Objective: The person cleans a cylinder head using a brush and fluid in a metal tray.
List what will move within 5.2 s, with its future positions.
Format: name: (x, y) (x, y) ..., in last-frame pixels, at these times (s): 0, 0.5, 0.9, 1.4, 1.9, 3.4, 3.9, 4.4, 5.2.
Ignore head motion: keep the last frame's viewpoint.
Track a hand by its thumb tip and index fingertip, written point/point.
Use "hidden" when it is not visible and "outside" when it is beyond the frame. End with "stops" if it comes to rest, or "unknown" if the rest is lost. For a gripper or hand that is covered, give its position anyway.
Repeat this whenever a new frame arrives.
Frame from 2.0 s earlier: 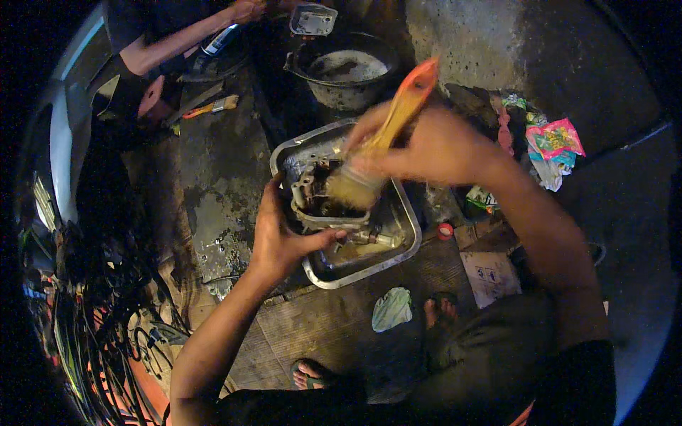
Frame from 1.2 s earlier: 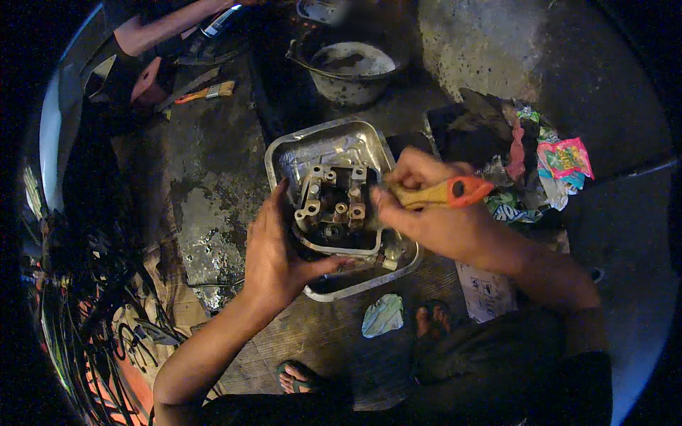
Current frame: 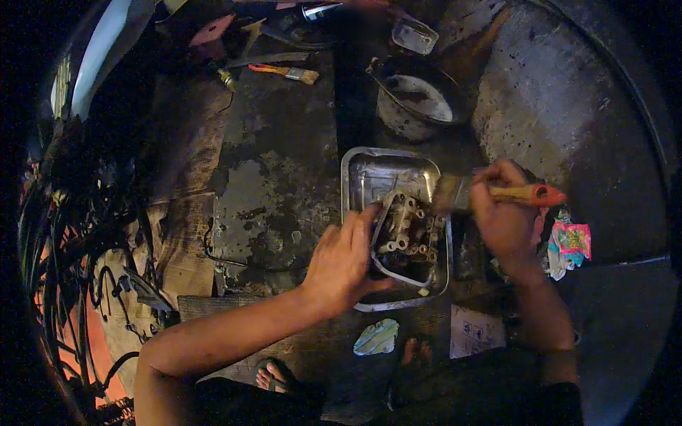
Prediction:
metal cylinder head: (403, 240) (401, 218) (390, 207) (398, 219) (409, 226) (409, 223) (416, 227) (410, 219) (408, 219)
paintbrush with yellow handle and orange tip: (499, 194) (501, 208) (444, 264) (452, 256) (513, 220) (496, 205) (495, 190) (497, 213) (492, 218)
left hand: (384, 278)/(366, 202) (392, 250)/(361, 173) (381, 241)/(355, 159) (377, 252)/(368, 162) (370, 253)/(425, 193) (375, 262)/(409, 197) (382, 262)/(416, 197) (379, 253)/(413, 198) (375, 256)/(411, 198)
right hand: (472, 180)/(478, 180) (474, 204)/(481, 201) (431, 259)/(436, 253) (429, 263)/(433, 259) (485, 205)/(483, 204) (463, 196)/(467, 204) (469, 188)/(474, 197) (475, 207)/(476, 216) (467, 212)/(468, 217)

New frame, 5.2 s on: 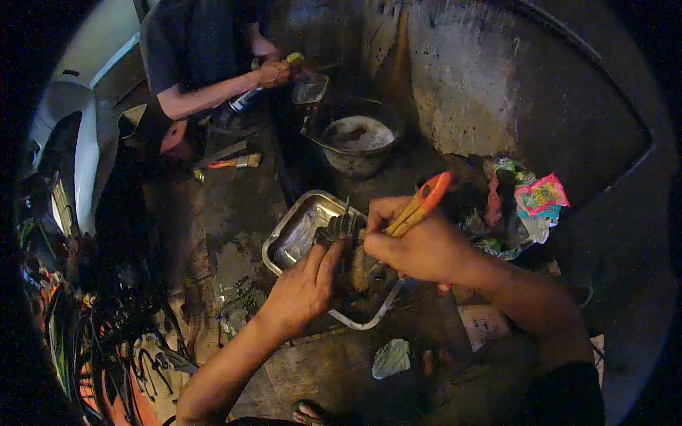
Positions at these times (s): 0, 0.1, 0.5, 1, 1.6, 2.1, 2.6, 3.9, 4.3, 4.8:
metal cylinder head: (344, 251) (350, 252) (356, 246) (375, 253) (353, 273) (349, 277) (345, 271) (355, 274) stops
paintbrush with yellow handle and orange tip: (400, 226) (400, 199) (410, 219) (442, 229) (415, 251) (412, 279) (412, 299) (414, 233) (415, 242) (423, 215)
left hand: (333, 287)/(335, 235) (333, 282)/(341, 235) (339, 278)/(351, 233) (364, 282)/(371, 241) (351, 321)/(342, 253) (347, 324)/(341, 254) (341, 321)/(338, 250) stops
right hand: (370, 230)/(379, 233) (376, 202)/(383, 205) (380, 225)/(388, 227) (424, 217)/(429, 216) (378, 261)/(383, 254) (371, 291)/(377, 281) (371, 303)/(378, 290) (377, 237)/(378, 239) (375, 243)/(373, 260) (385, 220)/(382, 240)

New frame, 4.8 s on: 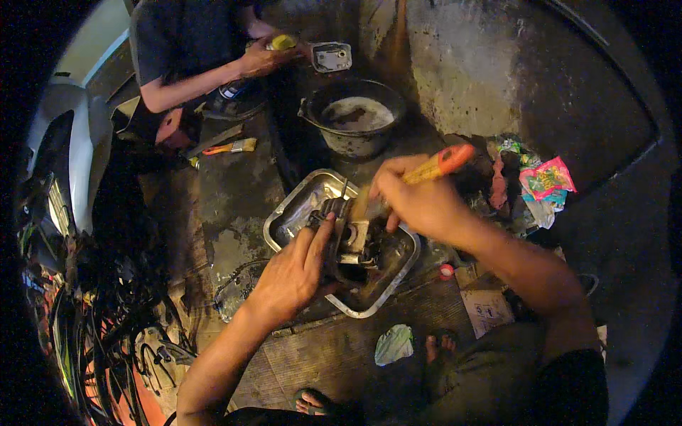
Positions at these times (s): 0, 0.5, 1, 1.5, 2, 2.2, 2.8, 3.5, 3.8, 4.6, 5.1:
metal cylinder head: (347, 240) (350, 238) (349, 239) (353, 238) (352, 238) (347, 237) (354, 238) (356, 237) (365, 240) (336, 242) (342, 239)
paintbrush with yellow handle and orange tip: (413, 177) (413, 177) (416, 181) (419, 190) (421, 199) (420, 235) (412, 181) (411, 194) (408, 199) (396, 239) (396, 242)
left hand: (335, 286)/(326, 214) (335, 285)/(330, 212) (334, 277)/(337, 225) (334, 280)/(335, 239) (334, 277)/(337, 237) (333, 272)/(339, 237) (329, 268)/(339, 236) (341, 270)/(351, 241) (342, 268)/(355, 239) (316, 277)/(298, 227) (317, 278)/(304, 226)
right hand: (375, 181)/(373, 202) (372, 189)/(371, 208) (383, 194)/(378, 209) (384, 196)/(385, 210) (382, 207)/(382, 220) (379, 218)/(379, 233) (374, 203)/(384, 213) (379, 210)/(384, 226) (384, 208)/(396, 221) (378, 248)/(396, 238) (382, 256)/(394, 248)

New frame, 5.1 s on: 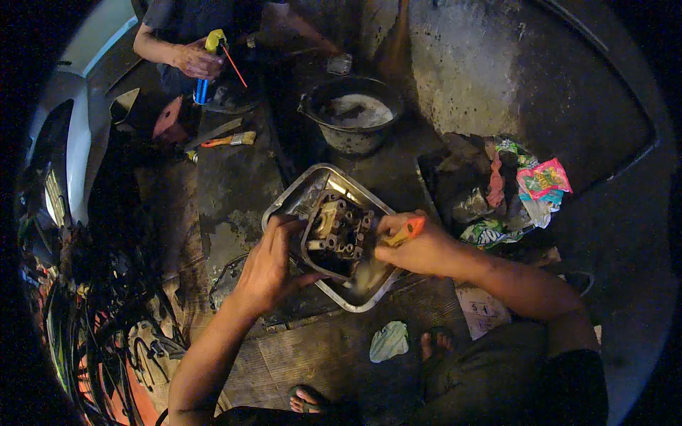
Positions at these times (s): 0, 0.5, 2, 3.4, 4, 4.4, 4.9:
metal cylinder head: (339, 234) (346, 236) (314, 233) (307, 234) (300, 228) (312, 229) (307, 227)
paintbrush with yellow handle and orange tip: (392, 239) (397, 197) (399, 225) (371, 239) (312, 239) (384, 223) (392, 285)
left hand: (313, 273)/(301, 221) (325, 276)/(323, 231) (311, 267)/(281, 225) (309, 265)/(280, 218) (307, 263)/(277, 218) (307, 266)/(276, 224) (291, 266)/(261, 213)
right hand: (379, 252)/(390, 245) (373, 194)/(374, 208) (376, 216)/(367, 215) (333, 228)/(330, 209) (311, 263)/(324, 246) (372, 242)/(379, 228) (464, 249)/(444, 220)

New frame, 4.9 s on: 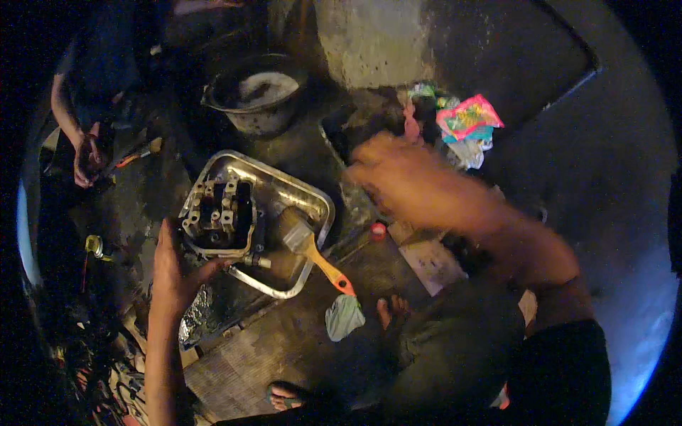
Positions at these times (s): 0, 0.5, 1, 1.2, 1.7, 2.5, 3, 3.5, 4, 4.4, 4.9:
green detergent packet: hidden (408, 181) (241, 227) (176, 235) (158, 231) (153, 215) (148, 216) (144, 204) (147, 197) (170, 157) (406, 166)
left hand: (219, 263)/(176, 216) (225, 266)/(186, 222) (206, 281)/(164, 206) (166, 261)/(158, 222) (131, 228)/(127, 222) (132, 214)/(123, 207) (125, 222)/(117, 211) (124, 214)/(116, 204) (126, 209)/(116, 199) (154, 247)/(134, 212) (230, 250)/(180, 213)
right hand: (393, 205)/(364, 178) (429, 173)/(421, 160) (257, 195)/(264, 166) (166, 221)/(177, 191) (159, 213)/(170, 202) (164, 197)/(173, 187) (151, 204)/(158, 188) (147, 187)/(155, 174) (155, 181)/(163, 169) (173, 132)/(178, 116) (419, 147)/(416, 140)

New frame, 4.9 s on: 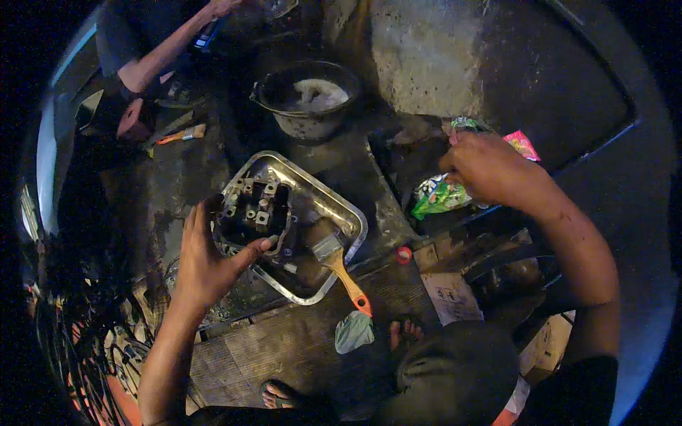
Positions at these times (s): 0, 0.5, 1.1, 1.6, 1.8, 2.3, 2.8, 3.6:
metal cylinder head: (255, 216) (263, 211) (257, 213) (256, 207) (258, 205) (259, 222) (255, 232) (262, 232)
paintbrush with yellow handle and orange tip: (340, 268) (340, 268) (343, 268) (341, 272) (341, 267) (331, 218) (333, 169) (290, 157)
green detergent packet: (442, 195) (442, 205) (450, 217) stops
left hand: (262, 246)/(218, 201) (269, 233)/(219, 197) (289, 255)/(212, 205) (272, 244)/(221, 202) (265, 248)/(221, 189) (250, 273)/(220, 189) (246, 279)/(225, 206) (244, 277)/(228, 197)
right hand: (458, 180)/(457, 172) (461, 188)/(458, 182) (369, 278)/(335, 266) (359, 284)/(333, 267) (356, 279)/(332, 260) (328, 231)/(327, 218) (317, 191)/(320, 180) (275, 176)/(279, 174)

